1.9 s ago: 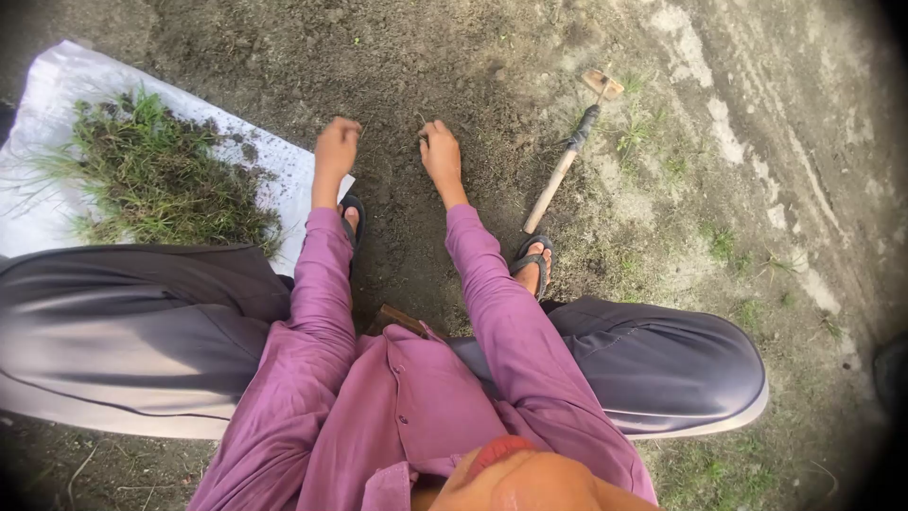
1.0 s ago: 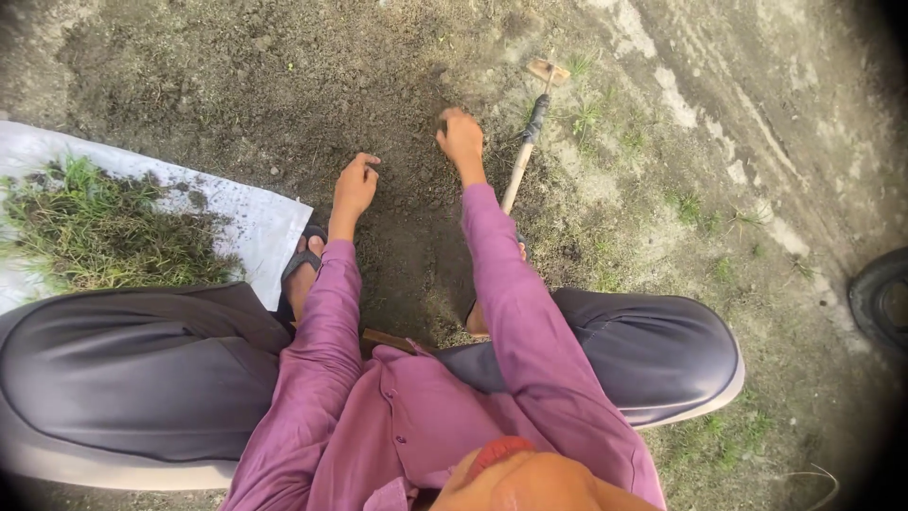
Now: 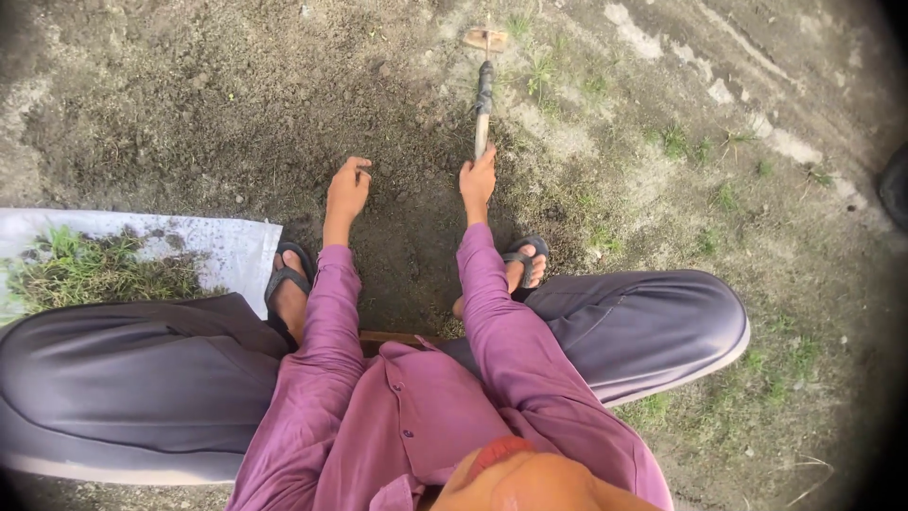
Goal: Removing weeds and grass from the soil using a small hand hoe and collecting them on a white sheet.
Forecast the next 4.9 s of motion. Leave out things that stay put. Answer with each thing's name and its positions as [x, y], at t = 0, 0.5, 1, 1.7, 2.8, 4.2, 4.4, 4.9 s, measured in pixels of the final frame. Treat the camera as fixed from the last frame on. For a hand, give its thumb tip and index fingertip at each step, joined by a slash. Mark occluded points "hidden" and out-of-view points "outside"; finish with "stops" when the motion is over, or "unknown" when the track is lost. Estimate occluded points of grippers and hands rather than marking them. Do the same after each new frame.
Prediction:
small hand hoe with wooden handle: [482, 111] [472, 141] [499, 153] [458, 157] [500, 154] stops
left hand: [365, 173]/[366, 161] [377, 167]/[379, 158] [410, 161]/[414, 152] [408, 177]/[410, 164] [399, 175]/[400, 166] [395, 171]/[398, 158] stops
right hand: [469, 160]/[492, 131] [477, 156]/[487, 153] [493, 182]/[507, 167] [454, 201]/[464, 170] [497, 201]/[509, 175] [429, 148]/[440, 144] [434, 156]/[450, 151] [464, 153]/[465, 158]

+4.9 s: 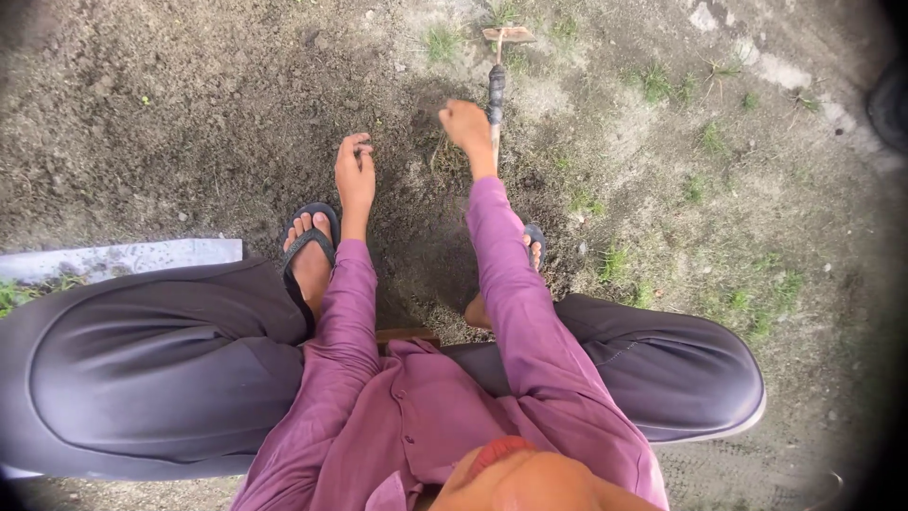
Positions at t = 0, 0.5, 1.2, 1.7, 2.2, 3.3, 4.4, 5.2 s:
white sheet: [99, 265] [99, 265] [99, 265] [99, 265] [99, 265] [99, 265] [82, 238] [141, 77]
pile of weeds and grass: [21, 294] [21, 294] [21, 294] [21, 294] [21, 294] [21, 294] [81, 238] [138, 55]
small weed clump with soil: hidden hidden hidden [450, 141] [336, 162] hidden hidden hidden
left hand: [363, 151]/[364, 136] [372, 154]/[373, 141] [376, 159]/[377, 146] [371, 156]/[370, 145] [321, 145]/[322, 135] [286, 146]/[255, 126] [165, 100]/[162, 110] [273, 7]/outside
right hand: [444, 114]/[446, 118] [457, 144]/[460, 132] [431, 149]/[434, 141] [442, 150]/[441, 142] [337, 175]/[322, 150] [447, 110]/[446, 89] [413, 107]/[414, 104] [316, 114]/[313, 105]

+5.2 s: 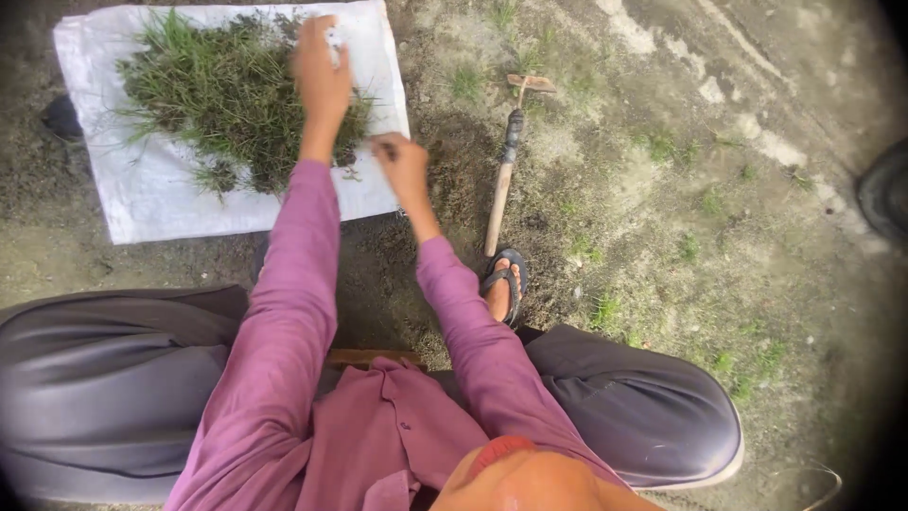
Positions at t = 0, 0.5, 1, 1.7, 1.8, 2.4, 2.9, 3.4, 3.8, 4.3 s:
green grass tuft: [465, 82] [465, 82] [465, 82] [488, 115] [491, 119] [527, 88] [504, 83] [467, 135] hidden hidden
left hand: [348, 46]/[333, 17] [286, 124]/[272, 76] [409, 170]/[400, 139] [393, 174]/[380, 141] [394, 175]/[379, 141] [389, 175]/[375, 141] [392, 178]/[378, 146] [391, 184]/[378, 152] [393, 181]/[378, 147] [386, 178]/[370, 146]
right hand: [370, 147]/[368, 138] [434, 155]/[433, 143] [464, 152]/[455, 130] [466, 108]/[476, 124] [471, 110]/[477, 129] [517, 118]/[517, 125] [501, 124]/[509, 126] [464, 149]/[472, 154] [408, 68]/[425, 66] [421, 39]/[427, 37]

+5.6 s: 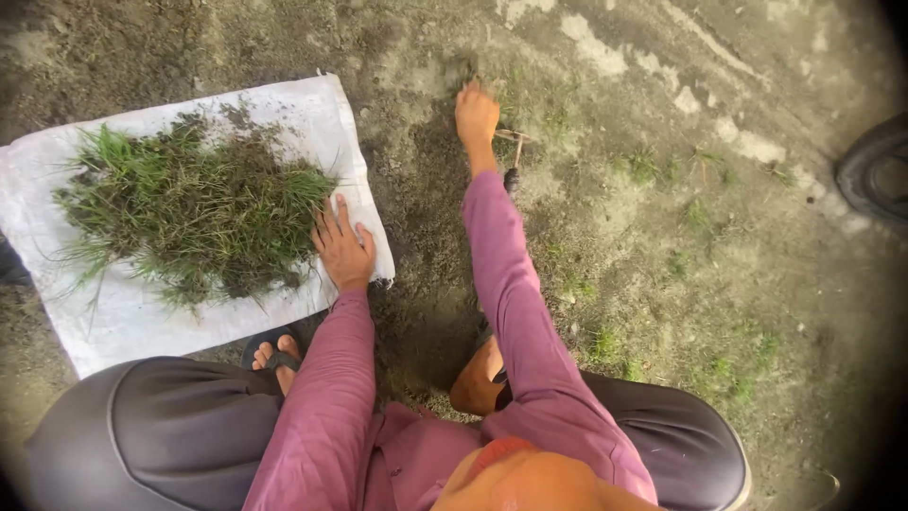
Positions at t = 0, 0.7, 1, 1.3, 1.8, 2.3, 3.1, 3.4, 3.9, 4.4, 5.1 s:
small hand hoe with wooden handle: [514, 185] [514, 185] [514, 185] [514, 185] [514, 185] [516, 229] [530, 223] stops
small grass tuft: [472, 80] [500, 50] [514, 133] [516, 137] [461, 145] hidden hidden hidden hidden hidden hidden
left hand: [358, 225]/[336, 192] [359, 219]/[337, 188] [365, 223]/[343, 192] [365, 223]/[343, 191] [369, 224]/[349, 193] [371, 229]/[352, 198] [367, 236]/[364, 202] [382, 227]/[364, 198] [372, 238]/[359, 205] [371, 238]/[357, 205] [369, 231]/[357, 198]
right hand: [462, 83]/[471, 90] [507, 57]/[515, 64] [528, 129]/[537, 130] [537, 132]/[537, 138] [455, 144]/[450, 144] [489, 255]/[519, 246] [522, 271]/[541, 266] [457, 248]/[451, 231] [461, 202]/[476, 193] [480, 209]/[486, 216] [453, 155]/[440, 139]

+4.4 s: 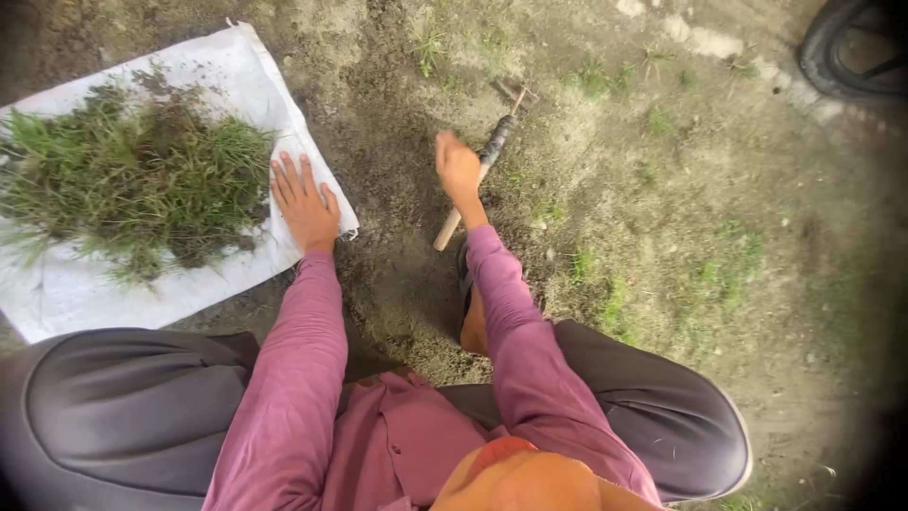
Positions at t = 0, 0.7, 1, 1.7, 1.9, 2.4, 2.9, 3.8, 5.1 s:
grass tuft with muddy roots: [428, 53] [428, 53] [428, 37] [426, 39] [428, 41] [457, 73] [452, 90] [446, 85] hidden
right hand: [433, 137]/[441, 145] [395, 83]/[378, 68] [421, 53]/[423, 28] [419, 45]/[429, 53] [447, 42]/[455, 54] [450, 67]/[460, 74] [445, 80]/[454, 84] [442, 83]/[447, 93] [374, 31]/[370, 31]

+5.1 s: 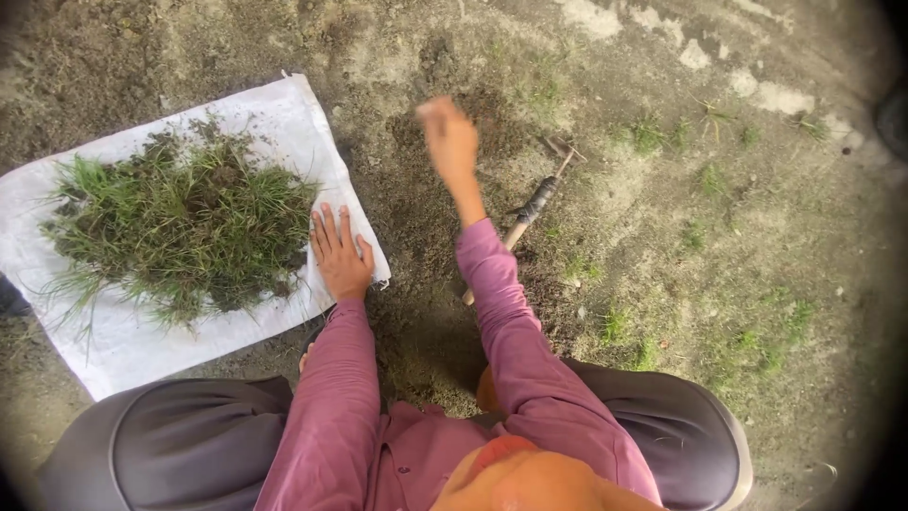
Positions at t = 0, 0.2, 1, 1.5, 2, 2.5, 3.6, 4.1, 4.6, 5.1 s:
small hand hoe with wooden handle: [528, 214] [528, 214] [528, 214] [528, 214] [528, 214] [528, 214] [477, 137] [483, 157] [532, 184] [501, 232]
right hand: [426, 109]/[422, 107] [388, 105]/[389, 109] [482, 49]/[494, 47] [423, 81]/[414, 86] [437, 136]/[437, 137] [429, 190]/[428, 177] [479, 140]/[499, 109] [481, 169]/[506, 144] [534, 202]/[552, 181] [501, 250]/[518, 226]

